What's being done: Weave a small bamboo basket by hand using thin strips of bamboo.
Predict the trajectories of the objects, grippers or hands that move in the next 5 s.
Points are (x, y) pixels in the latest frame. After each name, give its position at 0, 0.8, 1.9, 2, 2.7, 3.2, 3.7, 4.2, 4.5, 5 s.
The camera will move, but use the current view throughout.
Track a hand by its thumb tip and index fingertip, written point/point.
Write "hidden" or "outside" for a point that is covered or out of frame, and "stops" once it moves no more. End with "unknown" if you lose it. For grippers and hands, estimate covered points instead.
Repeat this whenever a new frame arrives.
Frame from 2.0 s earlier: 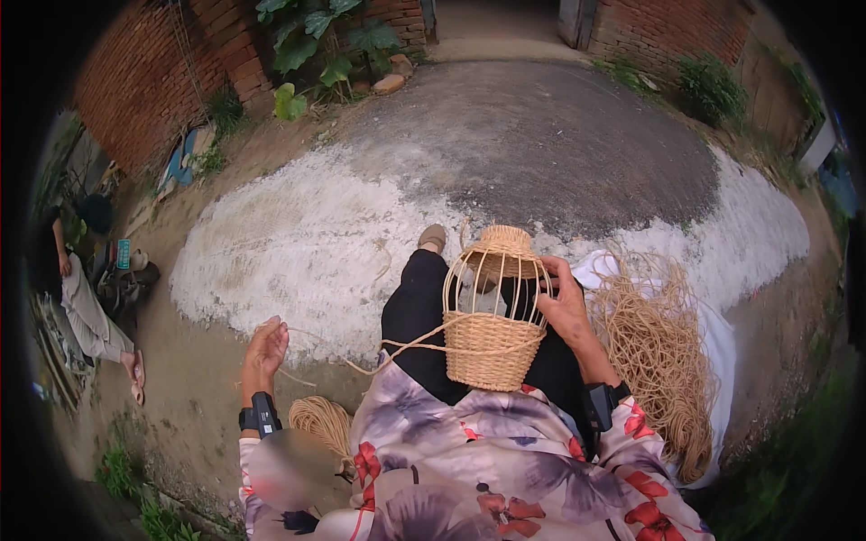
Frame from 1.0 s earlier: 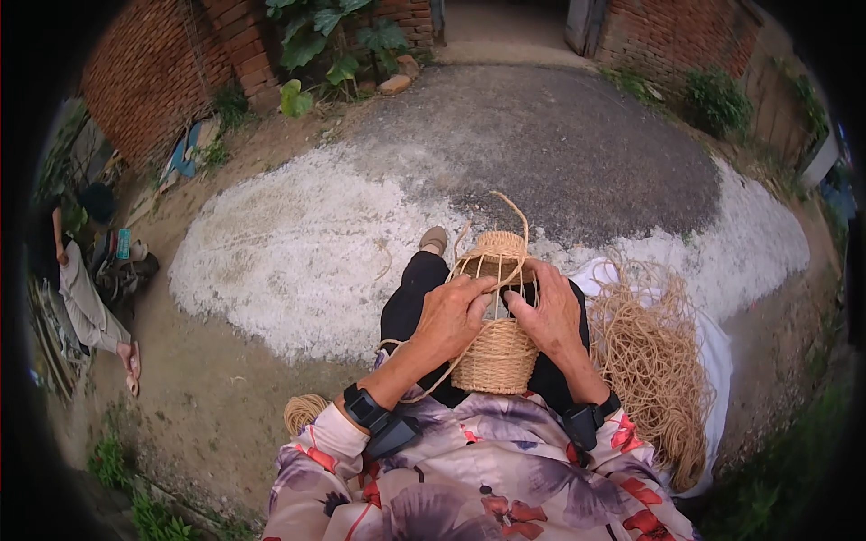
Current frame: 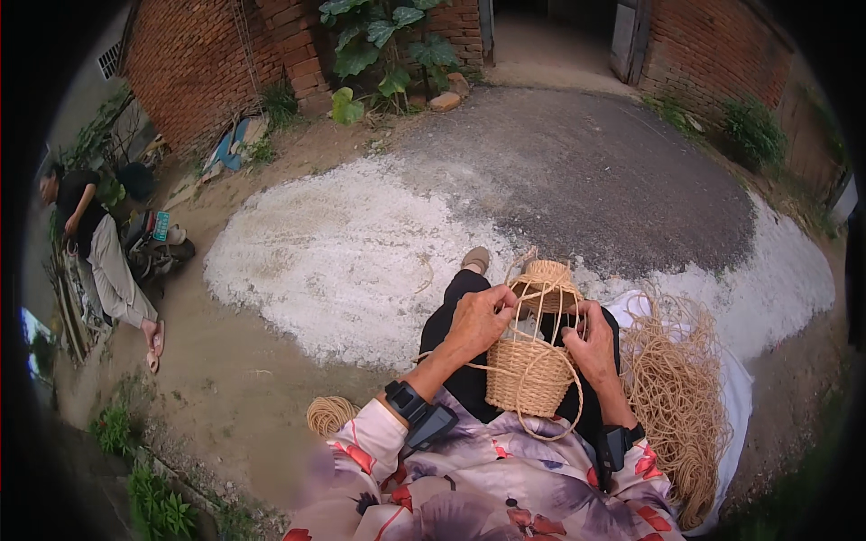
small woven basket: (533, 341) (542, 342) (531, 340) (532, 341) (511, 337) (533, 339) (536, 346) (538, 343) (530, 340) (528, 342)
tan weaving strand: (514, 304) (546, 309) (472, 325) (468, 325) (476, 290) (497, 304) (466, 279) (505, 287) (532, 293) (455, 310)
left hand: (510, 309)/(510, 304) (537, 319)/(546, 307) (472, 330)/(466, 328) (474, 336)/(470, 340) (487, 312)/(491, 302) (478, 322)/(478, 319) (465, 305)/(476, 308) (499, 316)/(513, 307) (514, 322)/(531, 305) (432, 310)/(434, 297)
right hand: (567, 333)/(576, 314) (574, 325)/(590, 287) (568, 335)/(587, 294) (568, 335)/(587, 293) (554, 334)/(570, 294) (579, 338)/(590, 297) (581, 344)/(588, 303) (589, 336)/(600, 302) (561, 329)/(583, 291) (552, 325)/(573, 279)

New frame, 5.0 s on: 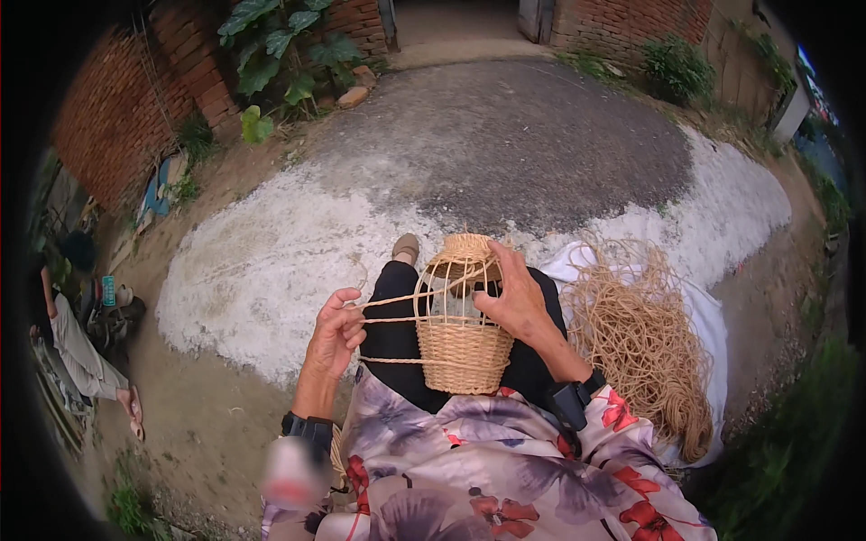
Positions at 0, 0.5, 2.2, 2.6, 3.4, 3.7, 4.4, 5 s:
tan weaving strand: (379, 303) (376, 329) (362, 297) (370, 294) (370, 289) hidden hidden hidden
left hand: (356, 309)/(355, 295) (309, 321)/(300, 325) (378, 299)/(384, 299) (377, 299)/(383, 300) (387, 307)/(390, 297) (387, 306)/(391, 292) (386, 301)/(391, 294) (375, 295)/(379, 291)
right hand: (480, 296)/(494, 243) (467, 295)/(485, 249) (501, 281)/(511, 265) (503, 282)/(513, 265) (501, 282)/(512, 266) (503, 282)/(513, 265) (499, 281)/(511, 265) (493, 279)/(504, 263)

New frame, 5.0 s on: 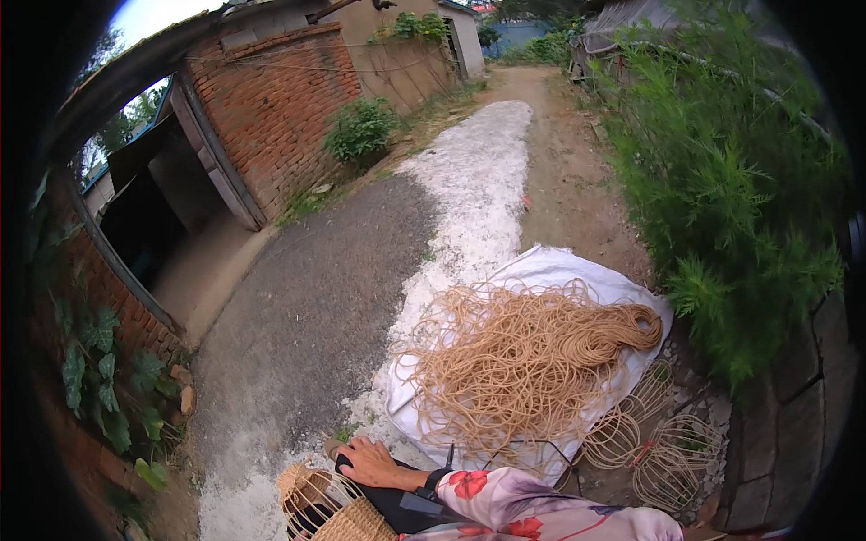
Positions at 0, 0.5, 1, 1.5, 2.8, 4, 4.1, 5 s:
left hand: (303, 540)/(304, 535) (305, 540)/(306, 534) (308, 540)/(308, 533) (305, 540)/(310, 535) (317, 529)/(319, 530) (323, 534)/(328, 533) (321, 533)/(328, 533) (310, 525)/(323, 528)
right hand: (345, 469)/(342, 452) (346, 469)/(342, 451) (349, 465)/(346, 448) (352, 465)/(350, 448) (352, 463)/(350, 446) (355, 463)/(353, 444) (356, 462)/(353, 444) (353, 504)/(340, 503)

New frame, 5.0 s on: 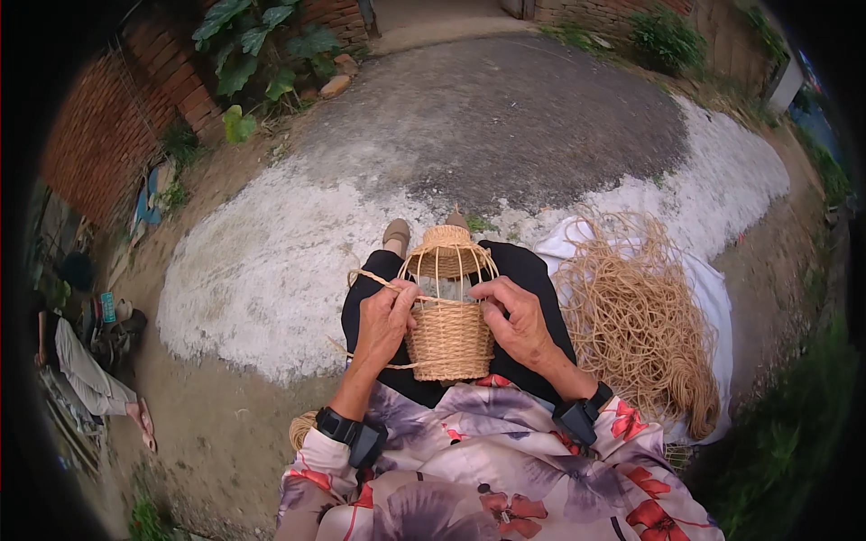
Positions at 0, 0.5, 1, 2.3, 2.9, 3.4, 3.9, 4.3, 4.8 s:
small woven basket: (448, 306) (445, 306) (444, 305) (455, 307) (457, 307) (452, 307) (446, 306) (457, 260) (474, 229)
tan weaving strand: (375, 279) (393, 232) (406, 274) (364, 288) (433, 268) (356, 329) (391, 316) (410, 320) (418, 342)
left hand: (413, 285)/(418, 298) (450, 271)/(450, 257) (389, 294)/(388, 299) (338, 295)/(350, 294) (421, 283)/(418, 266) (333, 351)/(335, 340) (407, 314)/(405, 311) (420, 329)/(419, 315) (436, 332)/(441, 287)
right hand: (487, 306)/(476, 294) (462, 321)/(454, 299) (466, 280)/(472, 260) (514, 281)/(510, 270) (512, 284)/(509, 273) (506, 270)/(508, 258) (455, 274)/(472, 250) (505, 246)/(510, 252) (546, 230)/(548, 230)

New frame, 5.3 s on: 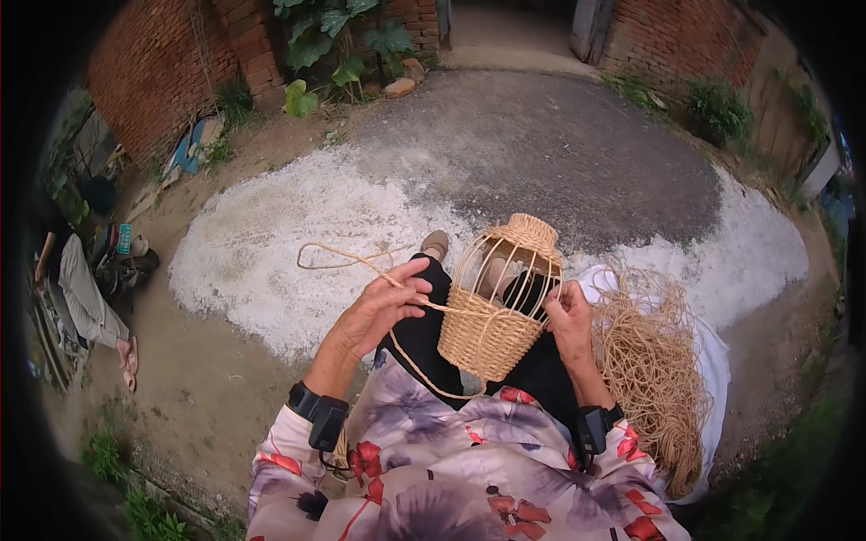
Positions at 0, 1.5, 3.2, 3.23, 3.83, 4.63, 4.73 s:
small woven basket: (499, 299) (496, 315) (492, 315) (491, 314) (494, 320) stops
tan weaving strand: (386, 276) (474, 277) (344, 353) (350, 330) (469, 285) (467, 306) (468, 307)
left hand: (410, 282)/(417, 253) (460, 296)/(465, 293) (316, 298)/(316, 291) (333, 294)/(334, 287) (468, 291)/(473, 275) (457, 289)/(458, 286) (459, 290)/(462, 285)
right hand: (550, 300)/(554, 301) (543, 310)/(548, 302) (525, 308)/(537, 288) (524, 310)/(535, 289) (531, 319)/(536, 301) (545, 308)/(561, 290) (537, 307)/(561, 278)

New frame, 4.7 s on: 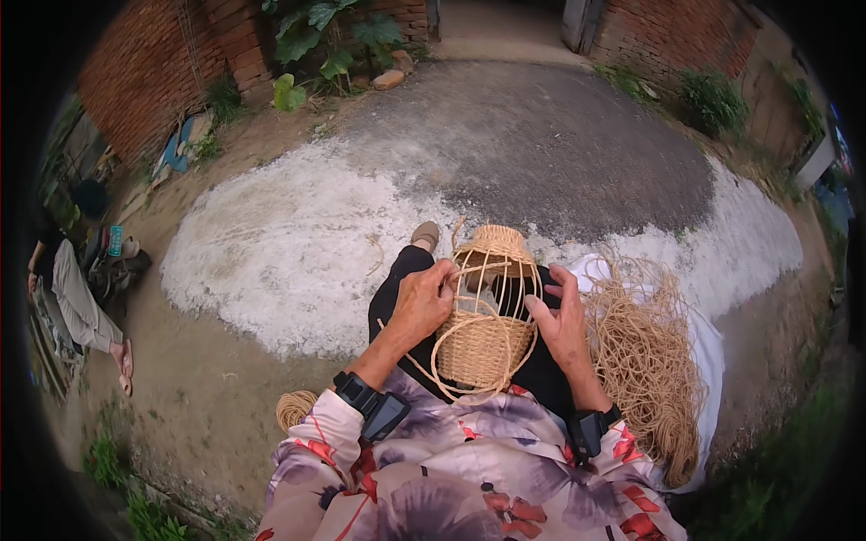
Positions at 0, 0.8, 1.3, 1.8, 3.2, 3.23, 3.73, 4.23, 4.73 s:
tan weaving strand: (457, 300) (339, 301) (419, 306) (401, 310) (437, 272) (437, 271) (483, 272) (416, 286) (479, 265)
left hand: (448, 283)/(452, 278) (273, 297)/(270, 284) (412, 299)/(419, 280) (420, 312)/(429, 312) (418, 287)/(421, 294) (421, 283)/(425, 293) (469, 283)/(475, 300) (392, 313)/(407, 320) (467, 279)/(464, 276)
right hand: (528, 299)/(551, 269) (518, 302)/(533, 262) (517, 306)/(532, 262) (529, 306)/(544, 267) (536, 304)/(544, 272) (538, 304)/(545, 274) (512, 295)/(530, 266) (498, 294)/(527, 249) (500, 295)/(524, 251)

